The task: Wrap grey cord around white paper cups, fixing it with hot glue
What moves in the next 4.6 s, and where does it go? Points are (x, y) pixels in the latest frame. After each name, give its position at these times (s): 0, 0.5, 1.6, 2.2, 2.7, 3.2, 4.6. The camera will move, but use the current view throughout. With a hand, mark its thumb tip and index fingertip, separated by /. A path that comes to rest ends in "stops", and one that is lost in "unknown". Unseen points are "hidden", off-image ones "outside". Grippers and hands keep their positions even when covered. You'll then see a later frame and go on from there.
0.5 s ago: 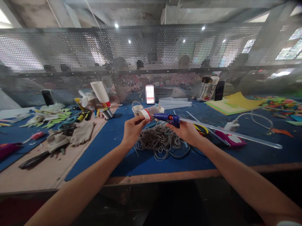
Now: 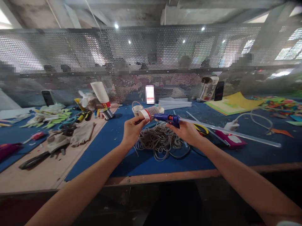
white paper cup with red band, partly wrapped in grey cord: (151, 113) (151, 113) (151, 116) (152, 117) (153, 118) (153, 119) (156, 122)
blue hot glue gun: (169, 118) (168, 119) (177, 105) (180, 114) (179, 117) (184, 117) hidden
left hand: (150, 120)/(149, 118) (149, 119)/(148, 117) (148, 118)/(147, 118) (149, 119)/(149, 118) (150, 120)/(150, 119) (152, 122)/(153, 119) (155, 126)/(156, 123)
right hand: (167, 126)/(170, 121) (167, 126)/(170, 120) (180, 111)/(181, 115) (183, 115)/(186, 119) (183, 114)/(185, 114) (162, 123)/(163, 121) (162, 118)/(160, 118)

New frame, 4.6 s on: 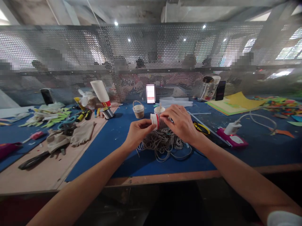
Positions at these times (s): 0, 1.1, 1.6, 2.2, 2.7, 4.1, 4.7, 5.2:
left hand: (157, 126)/(157, 123) (158, 128)/(158, 127) (157, 128)/(158, 128) (157, 129)/(157, 129) (157, 129)/(158, 129) (154, 123)/(155, 121) (151, 120)/(151, 120) (154, 124)/(154, 122)
right hand: (164, 118)/(161, 118) (163, 117)/(162, 118) (163, 118)/(162, 118) (163, 118)/(163, 119) (163, 118)/(163, 119) (167, 115)/(166, 108) (164, 124)/(164, 110) (166, 121)/(166, 121)

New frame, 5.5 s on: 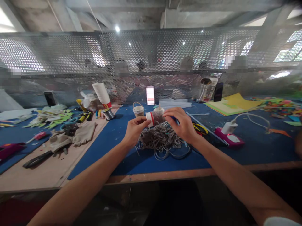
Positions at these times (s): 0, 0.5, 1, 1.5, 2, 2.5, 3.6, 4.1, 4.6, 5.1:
white paper cup with red band, partly wrapped in grey cord: (155, 118) (154, 116) (154, 117) (154, 116) (152, 115) (151, 115) (148, 113) stops
blue hot glue gun: (182, 117) (178, 117) (180, 111) (178, 96) (172, 106) (171, 110) (165, 117) stops
right hand: (168, 119)/(164, 117) (183, 118)/(186, 117) (186, 111)/(187, 115) (182, 105)/(182, 103) (172, 115)/(174, 117) (169, 118)/(167, 118) (164, 123)/(166, 119) (164, 123)/(166, 119) (164, 123)/(167, 120) (164, 123)/(167, 121)

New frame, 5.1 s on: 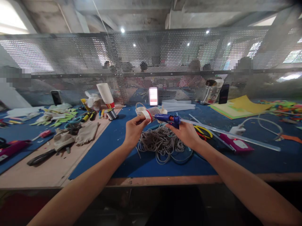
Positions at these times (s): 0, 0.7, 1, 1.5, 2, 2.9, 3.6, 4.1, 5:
white paper cup with red band, partly wrapped in grey cord: (151, 114) (151, 114) (150, 114) (150, 114) (150, 115) (153, 117) (154, 118) (155, 119) (157, 121)
blue hot glue gun: (168, 119) (168, 119) (168, 120) (168, 120) (175, 111) (183, 115) (187, 114) (187, 115) (193, 116)
left hand: (150, 120)/(150, 118) (150, 119)/(149, 117) (149, 119)/(149, 117) (149, 119)/(148, 117) (148, 117)/(148, 117) (151, 119)/(150, 117) (152, 120)/(151, 118) (153, 121)/(152, 119) (155, 124)/(155, 121)
right hand: (168, 125)/(170, 124) (167, 126)/(169, 123) (168, 126)/(170, 122) (167, 126)/(169, 123) (175, 119)/(175, 116) (187, 116)/(189, 120) (191, 114)/(195, 116) (192, 114)/(196, 113) (165, 123)/(165, 122)

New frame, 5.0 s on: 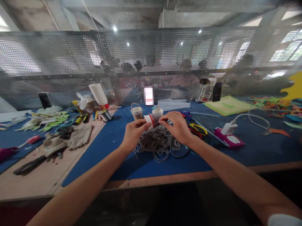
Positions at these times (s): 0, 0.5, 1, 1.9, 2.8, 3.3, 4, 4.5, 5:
white paper cup with red band, partly wrapped in grey cord: (152, 121) (156, 124) (157, 125) (159, 127) (160, 127) (161, 128) (159, 124) (157, 125) (155, 125)
left hand: (151, 124)/(151, 121) (154, 128)/(154, 125) (156, 129)/(157, 127) (156, 131)/(157, 130) (157, 133)/(157, 133) (157, 132)/(157, 133) (155, 129)/(156, 128) (153, 126)/(154, 127) (155, 129)/(155, 129)
right hand: (161, 122)/(161, 122) (160, 123)/(159, 123) (161, 122)/(161, 122) (161, 121)/(162, 121) (162, 121)/(163, 121) (162, 120)/(163, 121) (165, 117)/(161, 115) (163, 120)/(159, 117) (161, 124)/(157, 122)

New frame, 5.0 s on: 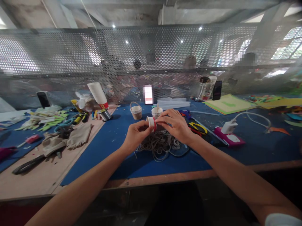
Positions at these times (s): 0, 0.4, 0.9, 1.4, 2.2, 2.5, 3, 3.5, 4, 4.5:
white paper cup with red band, partly wrapped in grey cord: (154, 124) (154, 124) (154, 124) (153, 122) (152, 120) (151, 120) (152, 120) (151, 119) (150, 119) (148, 116)
blue hot glue gun: (185, 114) (185, 114) (185, 114) (185, 114) (185, 114) (184, 113) (185, 107) (180, 91) (180, 94) (167, 106)
loose translucent glue stick: (180, 129) (180, 129) (180, 129) (180, 129) (180, 129) (180, 129) (180, 129) (171, 120) (173, 136) (173, 136)
left hand: (154, 128)/(154, 128) (155, 129)/(155, 130) (156, 129)/(156, 130) (153, 127)/(153, 127) (149, 123)/(150, 121) (149, 123)/(149, 122) (149, 123)/(149, 121) (148, 122)/(149, 121) (148, 122)/(149, 120) (146, 120)/(146, 118)
right hand: (160, 123)/(156, 121) (159, 124)/(158, 123) (159, 124)/(159, 124) (161, 120)/(159, 118) (186, 104)/(184, 103) (189, 111)/(191, 114) (187, 110)/(189, 113) (183, 103)/(187, 97) (179, 104)/(181, 103) (165, 116)/(164, 115)

